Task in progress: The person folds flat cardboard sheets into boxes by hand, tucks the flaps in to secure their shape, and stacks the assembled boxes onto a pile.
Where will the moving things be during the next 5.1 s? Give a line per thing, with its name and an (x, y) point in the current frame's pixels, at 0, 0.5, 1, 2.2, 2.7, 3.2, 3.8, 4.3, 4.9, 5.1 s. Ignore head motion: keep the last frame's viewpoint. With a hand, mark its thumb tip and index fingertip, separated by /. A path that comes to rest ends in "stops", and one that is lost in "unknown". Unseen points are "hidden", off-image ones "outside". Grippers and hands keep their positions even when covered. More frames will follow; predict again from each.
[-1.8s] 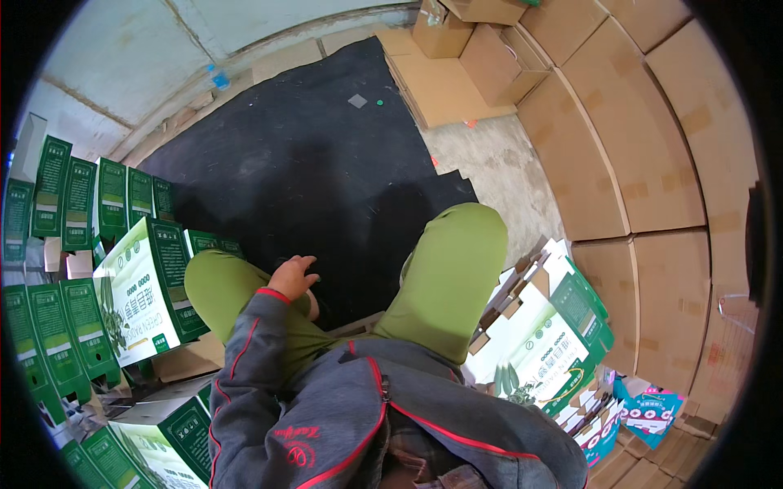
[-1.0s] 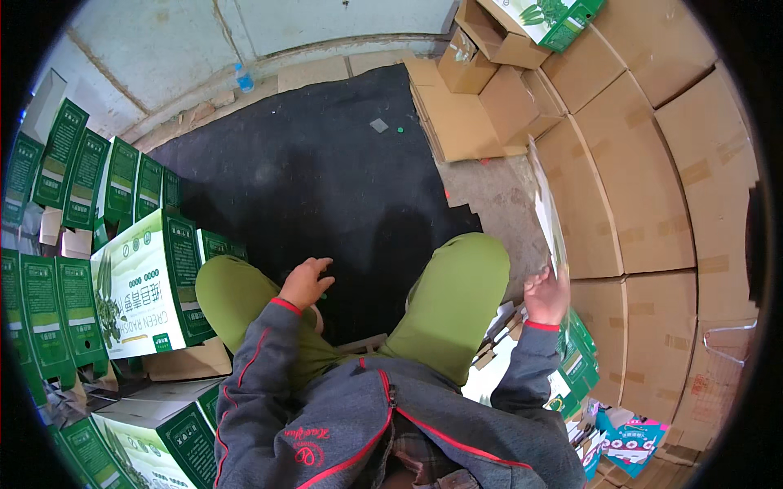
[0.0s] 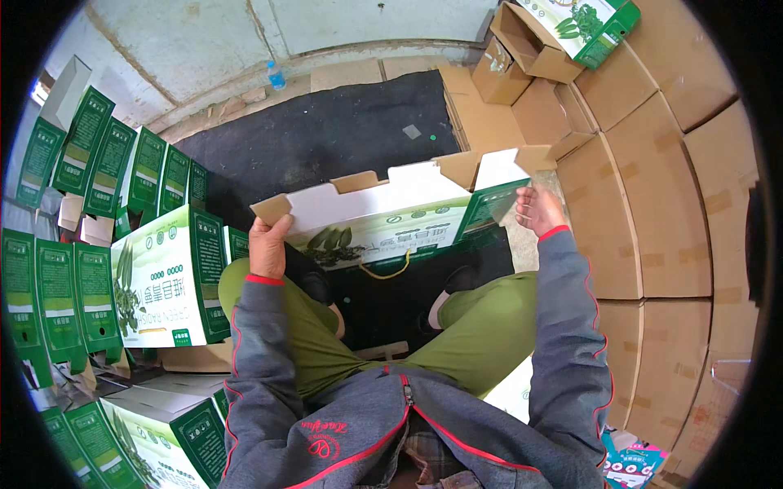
green and white printed cardboard box: (398, 218) (399, 220) (384, 217) (388, 220) (387, 221) (378, 220) (383, 218) stops
left hand: (288, 216)/(282, 201) (312, 235)/(309, 227) (274, 223)/(271, 206) (311, 226)/(309, 216) (322, 254)/(320, 232) (270, 251)/(241, 226) (323, 233)/(322, 208) (357, 260)/(342, 227) (357, 262)/(341, 230) (316, 228)/(295, 203)
right hand: (534, 174)/(519, 190) (480, 179)/(522, 152) (494, 187)/(510, 150) (509, 213)/(501, 178) (495, 208)/(493, 175) (469, 220)/(462, 203) (454, 225)/(451, 189) (450, 245)/(445, 208) (448, 242)/(446, 207) (472, 195)/(480, 172)

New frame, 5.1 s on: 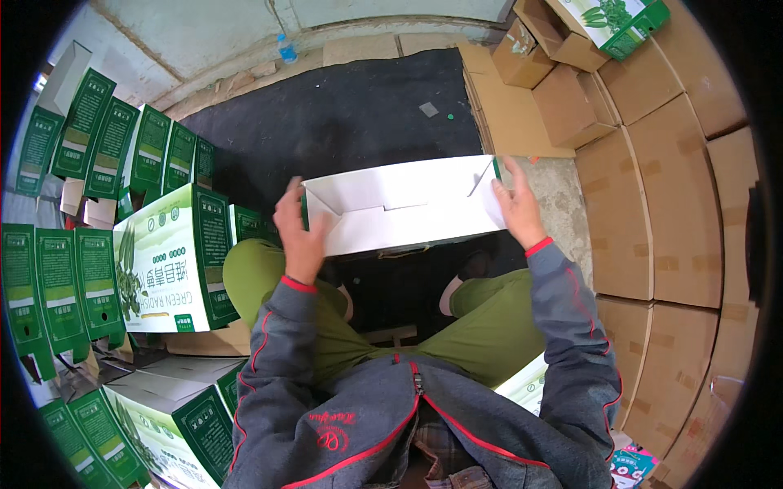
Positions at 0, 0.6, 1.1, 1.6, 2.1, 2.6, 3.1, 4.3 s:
green and white printed cardboard box: (403, 205) (410, 197) (414, 188) (416, 196) stops
left hand: (328, 209)/(306, 183) (277, 193)/(304, 189) (307, 199)/(322, 197) (317, 202)/(324, 202) (334, 208)/(318, 184) (332, 224)/(321, 184) (335, 230)/(326, 186) (344, 211)/(341, 193)
right hand: (494, 181)/(503, 158) (514, 174)/(503, 178) (506, 190)/(496, 194) (496, 199)/(490, 196) (498, 202)/(506, 204) (500, 202)/(501, 194) (487, 198)/(494, 183) (473, 182)/(475, 182)

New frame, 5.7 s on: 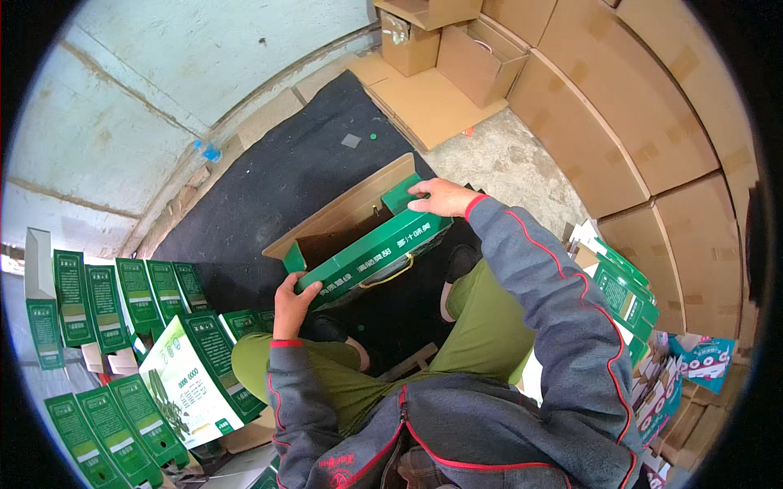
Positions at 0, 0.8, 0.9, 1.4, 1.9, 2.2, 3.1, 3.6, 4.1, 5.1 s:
green and white printed cardboard box: (361, 235) (358, 236) (358, 236) (360, 241) (371, 224) (373, 222) (374, 221) (250, 170) (123, 336) (167, 390)
left hand: (318, 281)/(308, 274) (320, 275)/(310, 258) (329, 280)/(316, 261) (349, 294)/(322, 254) (355, 289)/(333, 251) (360, 284)/(337, 248) (370, 279)/(345, 249) (246, 267)/(230, 260) (144, 423)/(137, 395) (184, 449)/(187, 455)
right hand: (408, 205)/(410, 190) (412, 203)/(413, 201) (411, 213)/(409, 203) (425, 244)/(393, 206) (434, 237)/(397, 208) (436, 237)/(399, 206) (423, 209)/(401, 180) (436, 125)/(430, 108) (423, 152)/(414, 136) (418, 180)/(411, 165)

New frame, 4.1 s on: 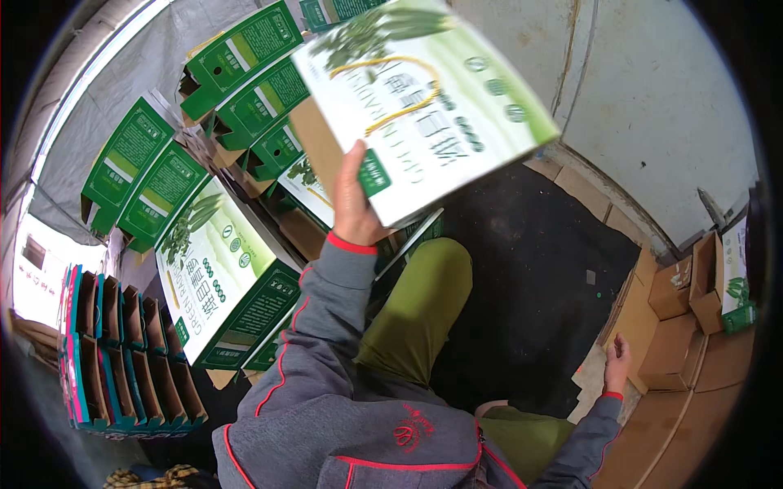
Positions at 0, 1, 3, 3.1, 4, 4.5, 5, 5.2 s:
green and white printed cardboard box: (418, 110) (351, 156) stops
green and white printed cardboard box: hidden hidden outside outside outside (613, 451) (568, 362) (571, 328)
left hand: (362, 140)/(383, 131) (297, 179)/(283, 181) (470, 353)/(484, 347) (467, 348)/(479, 341) (468, 348)/(478, 341) (484, 340)/(496, 331) (505, 260)/(519, 231) (499, 255)/(508, 248)
right hand: (612, 344)/(619, 332) (594, 349)/(600, 339) outside outside outside outside (619, 423)/(618, 405) (634, 386)/(621, 379)

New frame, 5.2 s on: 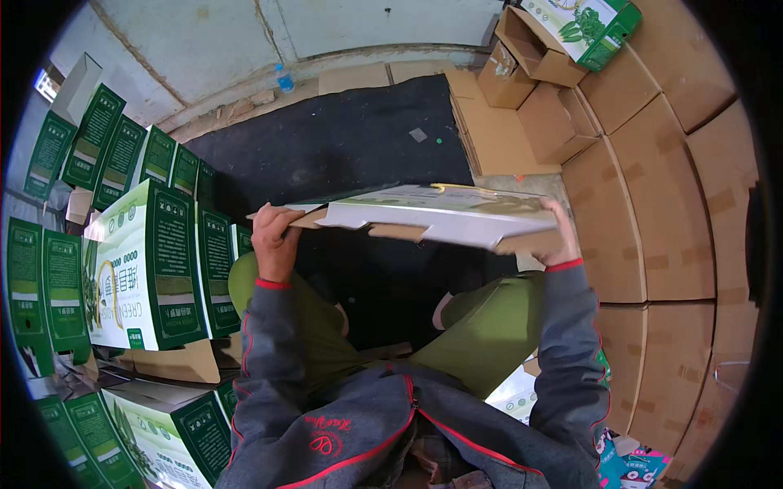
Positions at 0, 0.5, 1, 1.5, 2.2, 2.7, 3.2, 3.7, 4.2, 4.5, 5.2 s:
green and white printed cardboard box: (422, 218) (410, 211) (406, 219) (395, 214) (395, 207) (394, 200) (401, 199) (398, 200) (397, 207) (397, 210) (393, 237)
left hand: (302, 219)/(301, 208) (338, 215)/(337, 214) (327, 211)/(330, 202) (278, 176)/(275, 165) (282, 232)/(294, 204) (317, 207)/(304, 172) (327, 202)/(347, 166) (341, 214)/(359, 204) (326, 194)/(312, 169) (345, 206)/(328, 166) (309, 184)/(308, 190)
right hand: (547, 196)/(527, 199) (496, 183)/(513, 170) (498, 188)/(522, 157) (514, 207)/(501, 168) (502, 184)/(499, 167) (497, 171)/(490, 178) (472, 189)/(472, 166) (474, 195)/(469, 162) (475, 196)/(468, 174) (466, 194)/(465, 170) (479, 181)/(483, 185)

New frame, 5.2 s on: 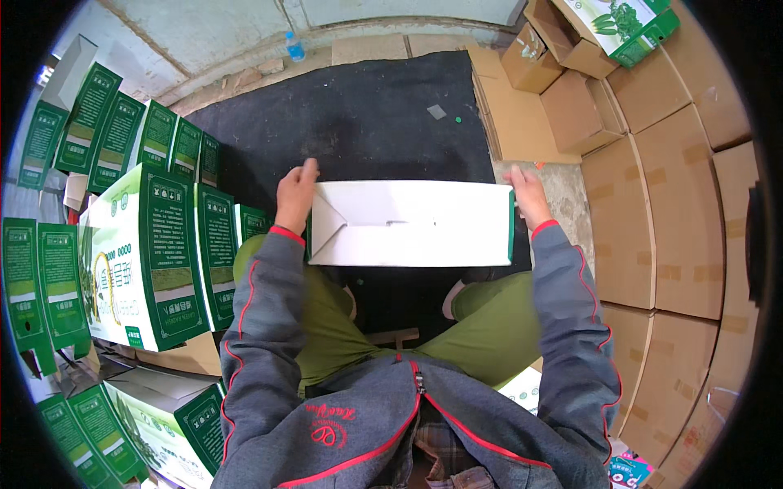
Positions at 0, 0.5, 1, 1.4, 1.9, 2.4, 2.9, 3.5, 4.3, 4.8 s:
green and white printed cardboard box: (410, 224) (420, 185) (414, 183) (416, 195) (416, 195) (418, 194) (418, 196) (418, 198) (417, 200) (411, 195)
left hand: (321, 163)/(319, 168) (318, 189)/(311, 168) (320, 191)/(328, 192) (323, 186)/(327, 192) (335, 190)/(326, 154) (322, 192)/(333, 152) (352, 209)/(352, 155) (361, 206)/(348, 177) (364, 230)/(373, 188) (371, 229)/(375, 183)
right hand: (504, 170)/(507, 173) (526, 165)/(515, 174) (507, 201)/(499, 195) (502, 209)/(499, 208) (504, 194)/(512, 187) (506, 186)/(514, 192) (486, 183)/(496, 178) (488, 185)/(488, 176) (481, 229)/(473, 193) (477, 230)/(468, 186)

